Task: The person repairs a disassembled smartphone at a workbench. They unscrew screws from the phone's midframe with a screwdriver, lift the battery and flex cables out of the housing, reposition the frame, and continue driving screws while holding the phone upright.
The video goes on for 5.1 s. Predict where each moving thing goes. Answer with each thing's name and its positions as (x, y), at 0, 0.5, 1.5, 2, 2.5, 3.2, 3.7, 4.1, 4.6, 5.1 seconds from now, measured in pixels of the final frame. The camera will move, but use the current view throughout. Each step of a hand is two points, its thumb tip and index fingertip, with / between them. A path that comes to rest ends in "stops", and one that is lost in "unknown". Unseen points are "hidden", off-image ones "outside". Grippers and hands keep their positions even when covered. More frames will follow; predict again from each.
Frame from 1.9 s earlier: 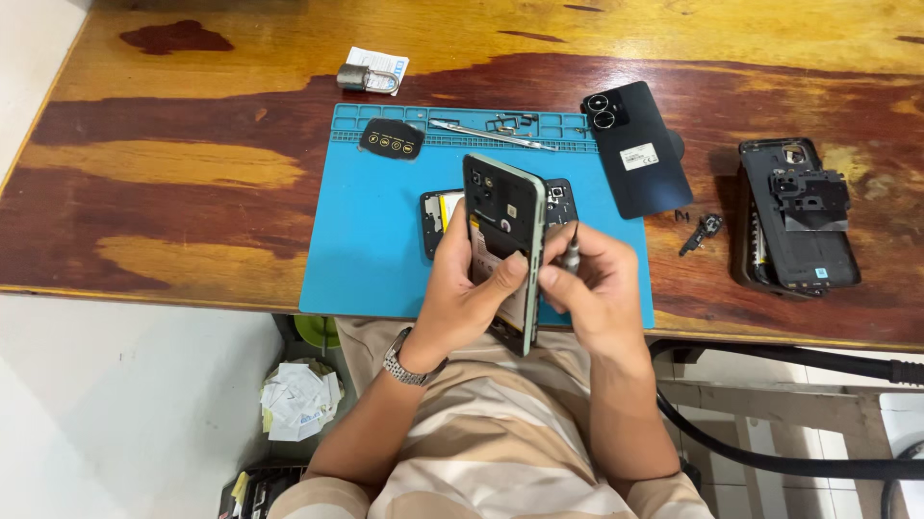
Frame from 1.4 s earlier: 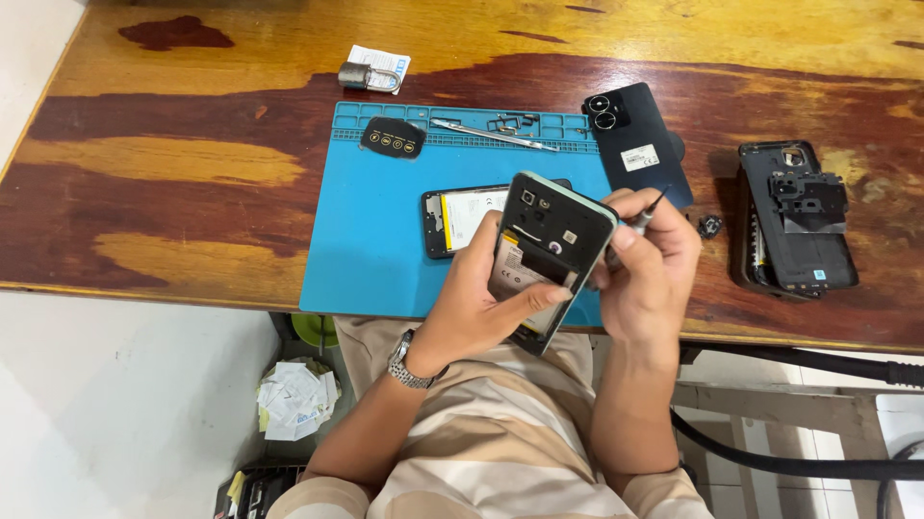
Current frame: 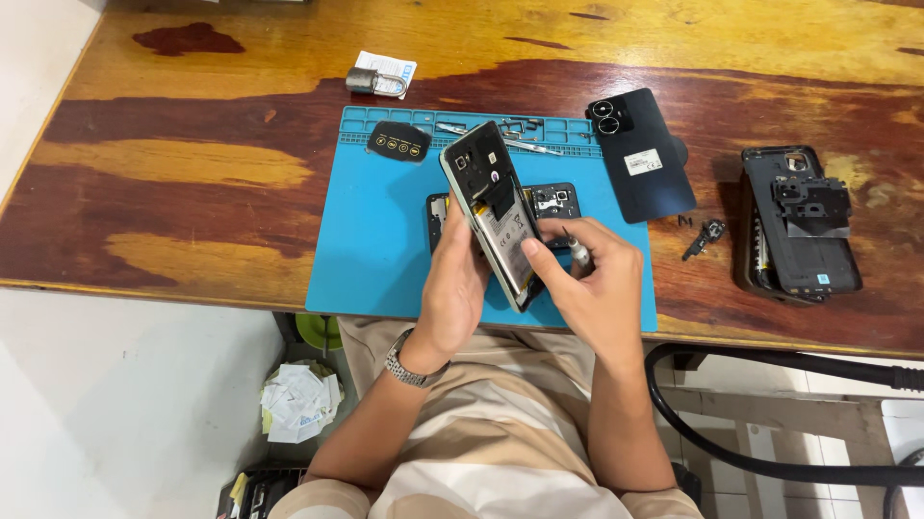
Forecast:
opened phone with white battery and copper shield: (489, 218) (515, 221) (382, 240) (435, 231) (463, 211) (471, 216) (468, 221) (469, 230) (478, 227) (477, 229)
black phone midframe with green edge: (497, 215) (523, 219) (502, 227) stops
silver precision screwdriver: (579, 255) (574, 252) (573, 249) (579, 307) (569, 309) (574, 316) (577, 314) (564, 325) stops
thin green phone side strip: hidden hidden hidden (493, 271) (509, 261) (522, 272) (521, 280) (510, 279) (518, 276) (519, 277)
left hand: (461, 219)/(470, 169) (550, 276)/(507, 181) (360, 273)/(375, 192) (481, 263)/(386, 191) (493, 235)/(408, 171) (507, 240)/(424, 172) (508, 250)/(424, 178) (467, 232)/(426, 178) (488, 227)/(431, 169) (488, 232)/(428, 172)
right hand: (528, 243)/(543, 225) (548, 233)/(551, 229) (548, 234)/(552, 218) (529, 296)/(525, 258) (523, 288)/(524, 268) (533, 290)/(540, 269) (534, 297)/(548, 254) (525, 310)/(520, 273) stops

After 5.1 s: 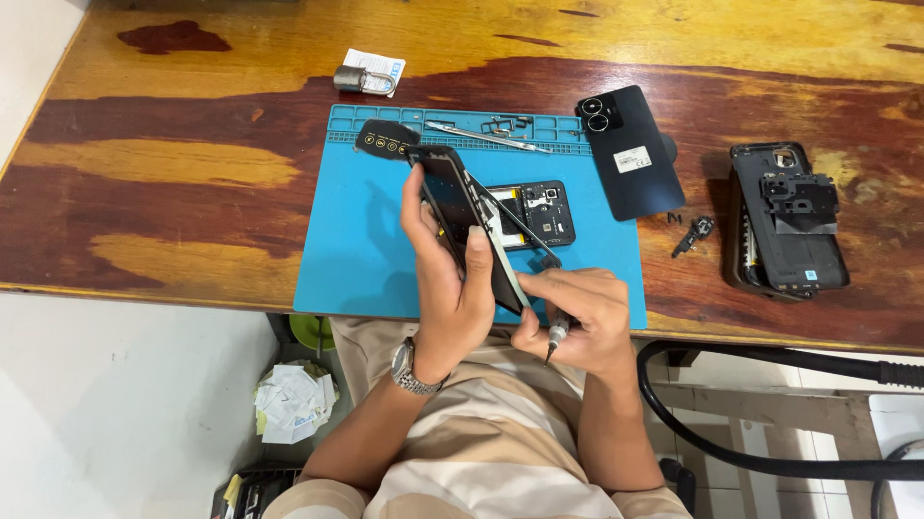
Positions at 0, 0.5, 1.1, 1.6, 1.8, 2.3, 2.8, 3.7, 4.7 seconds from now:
opened phone with white battery and copper shield: (468, 228) (454, 232) (406, 272) (398, 282) (394, 268) (411, 251) (442, 253) (450, 253) (470, 266)
silver precision screwdriver: (557, 329) (560, 327) (524, 333) (517, 339) (521, 336) (524, 336) (538, 341) (554, 332) (556, 339)
thin green phone side strip: (510, 275) (512, 275) (452, 321) (450, 325) (445, 320) (454, 302) (492, 307) (507, 296) (520, 305)
left hand: (478, 231)/(417, 170) (472, 247)/(393, 194) (373, 325)/(407, 235) (359, 345)/(395, 237) (330, 305)/(394, 228) (372, 256)/(412, 196) (474, 270)/(436, 215) (491, 275)/(439, 212) (514, 310)/(460, 234)
right hand: (522, 305)/(517, 274) (529, 297)/(524, 269) (488, 333)/(484, 292) (483, 339)/(477, 290) (476, 343)/(478, 304) (485, 335)/(495, 315) (505, 332)/(521, 320) (519, 317)/(510, 281) (520, 315)/(527, 304)

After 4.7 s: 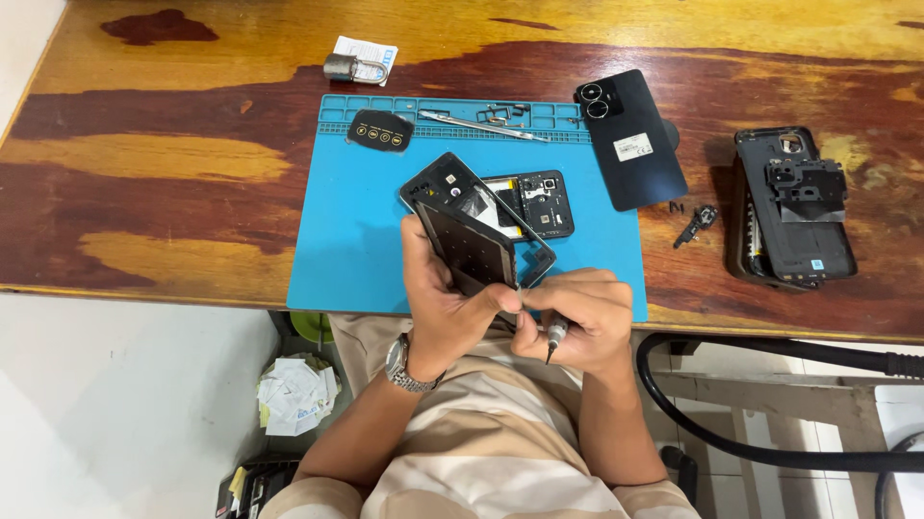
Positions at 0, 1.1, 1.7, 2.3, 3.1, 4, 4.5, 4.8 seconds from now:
opened phone with white battery and copper shield: (468, 259) (357, 231) (338, 206) (344, 205) (338, 219) stops
black phone midframe with green edge: (478, 221) (478, 221) (478, 221) (479, 198) (453, 222) (428, 218) (427, 215) (427, 198)
silver precision screwdriver: (556, 332) (635, 309) (596, 292) (610, 288) (586, 261) (570, 252) (613, 246) (587, 236)
thin green phone side strip: (520, 298) (603, 259) (556, 222) (573, 217) (552, 223) (531, 218) (583, 200) (561, 205)
opened black phone with white battery: (494, 209) (494, 209) (494, 209) (494, 209) (494, 209) (485, 189) (503, 203) (497, 169)
left hand: (513, 304)/(457, 227) (342, 221)/(326, 219) (347, 229)/(350, 184) (385, 220)/(344, 170) (523, 301)/(446, 149) (482, 258)/(457, 153) (499, 230)/(530, 169) (506, 192)/(515, 125)
right hand: (520, 308)/(526, 297) (605, 262)/(596, 257) (561, 248)/(564, 220) (574, 241)/(574, 220) (567, 254)/(573, 231) (544, 240)/(537, 232) (588, 220)/(581, 220) (565, 225)/(568, 215)

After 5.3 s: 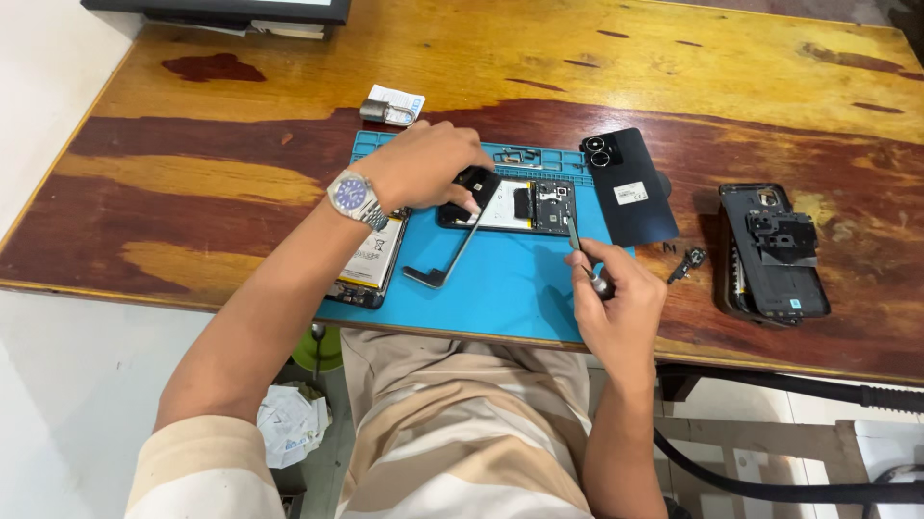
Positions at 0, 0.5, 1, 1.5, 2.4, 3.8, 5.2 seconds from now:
black phone midframe with green edge: (452, 223) (502, 198) (512, 278) (512, 283) (508, 272) (513, 272) (516, 278)
silver precision screwdriver: (601, 285) (625, 292) (621, 294) (603, 316) (591, 341) (588, 339) (558, 355)
thin green phone side strip: (573, 235) (602, 236) (597, 239) (552, 281) (537, 308) (532, 305) (514, 304)
left hand: (471, 214)/(487, 173) (495, 173)/(474, 143) (494, 273)/(464, 236) (507, 321)/(500, 279) (488, 313)/(495, 303) (491, 312)/(497, 303) (489, 325)/(489, 307)
right hand: (576, 255)/(579, 242) (602, 253)/(603, 246) (597, 258)/(597, 252) (595, 309)/(573, 267) (591, 339)/(567, 302) (590, 338)/(563, 303) (551, 318)/(540, 299)

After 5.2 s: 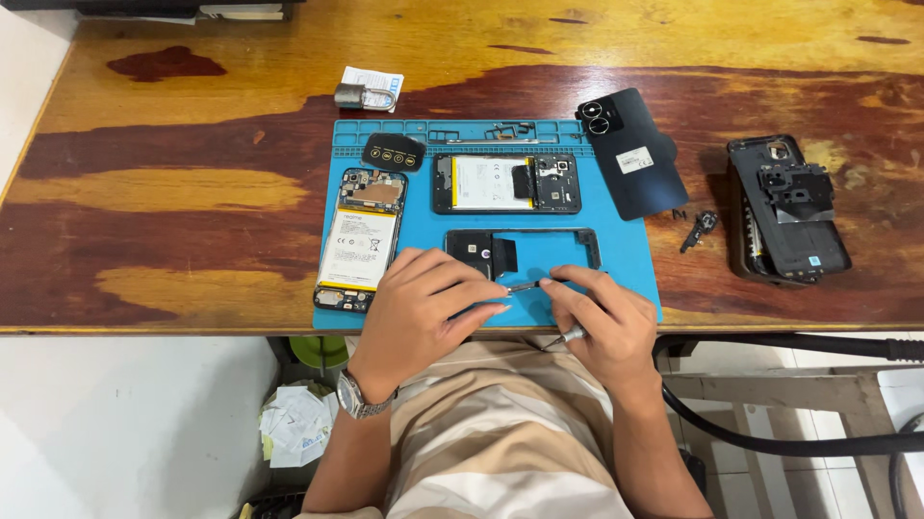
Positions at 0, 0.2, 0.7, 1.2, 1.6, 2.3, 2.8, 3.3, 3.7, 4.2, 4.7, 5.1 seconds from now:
thin green phone side strip: (523, 287) (519, 285) (514, 287) (516, 291) (512, 292) (517, 280) (518, 280) (516, 279) (509, 290) (506, 294) stops
left hand: (500, 312)/(497, 294) (501, 311)/(493, 289) (503, 308)/(485, 287) (490, 294)/(484, 289) (485, 291)/(479, 288) (489, 292)/(484, 272) (487, 292)/(482, 268) (490, 294)/(481, 267) (496, 301)/(483, 284) (496, 302)/(477, 290) (495, 310)/(477, 296) (500, 313)/(473, 299)
right hand: (561, 296)/(549, 279) (558, 295)/(546, 278) (551, 295)/(544, 279) (552, 296)/(544, 279) (551, 299)/(541, 280) (548, 292)/(541, 274) (548, 292)/(543, 275) (548, 291)/(544, 274) (555, 305)/(539, 282) (545, 300)/(537, 282) (533, 303)/(539, 287) (530, 302)/(541, 286)

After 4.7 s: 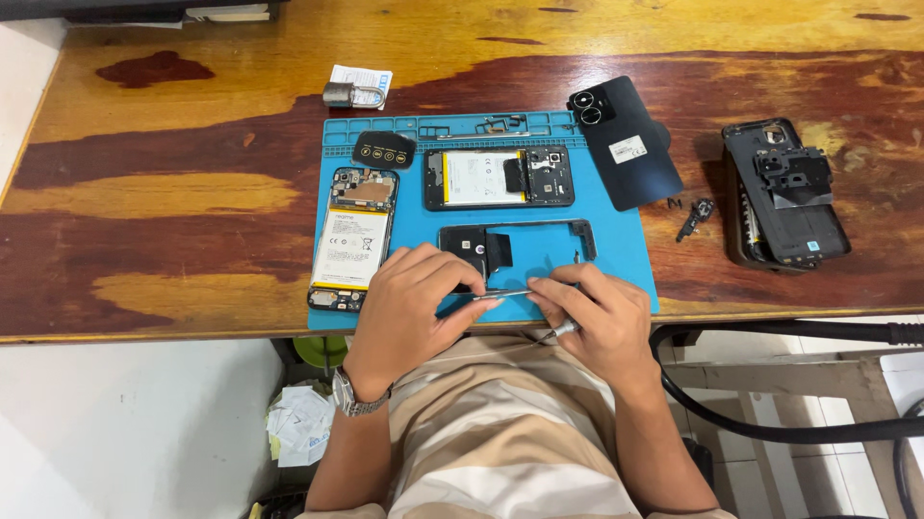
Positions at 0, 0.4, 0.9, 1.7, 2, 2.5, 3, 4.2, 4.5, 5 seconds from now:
silver precision screwdriver: (566, 329) (566, 328) (564, 328) (564, 327) (566, 327) (564, 327) (567, 328) (606, 335) stops
thin green phone side strip: (502, 293) (504, 295) (505, 294) (507, 295) (507, 293) (509, 292) (507, 293) (535, 295) stops
left hand: (492, 305)/(473, 291) (497, 308)/(470, 295) (491, 308)/(474, 293) (488, 313)/(480, 296) (487, 311)/(479, 294) (488, 308)/(480, 294) (485, 315)/(482, 295) (493, 300)/(493, 287) stops
right hand: (531, 297)/(536, 281) (528, 296)/(538, 279) (530, 293)/(539, 277) (538, 292)/(535, 271) (537, 290)/(538, 271) (536, 289)/(538, 270) (536, 291)/(537, 275) (578, 312)/(567, 292) stops

